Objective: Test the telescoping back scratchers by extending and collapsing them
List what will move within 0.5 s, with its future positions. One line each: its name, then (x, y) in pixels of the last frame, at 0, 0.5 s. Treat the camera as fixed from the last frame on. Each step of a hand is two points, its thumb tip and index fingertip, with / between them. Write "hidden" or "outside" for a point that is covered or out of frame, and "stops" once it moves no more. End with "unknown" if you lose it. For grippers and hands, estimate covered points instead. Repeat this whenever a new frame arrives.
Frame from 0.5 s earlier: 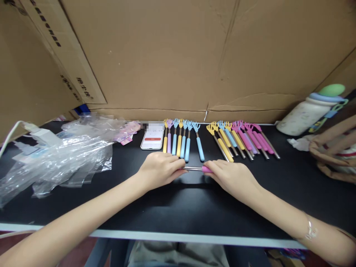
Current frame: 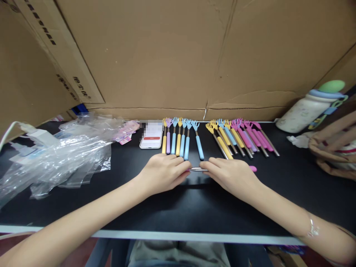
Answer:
pink telescoping back scratcher: (200, 169) (199, 144)
left hand: (189, 170)/(185, 169) (160, 145)/(158, 143)
right hand: (205, 169)/(205, 168) (234, 145)/(235, 144)

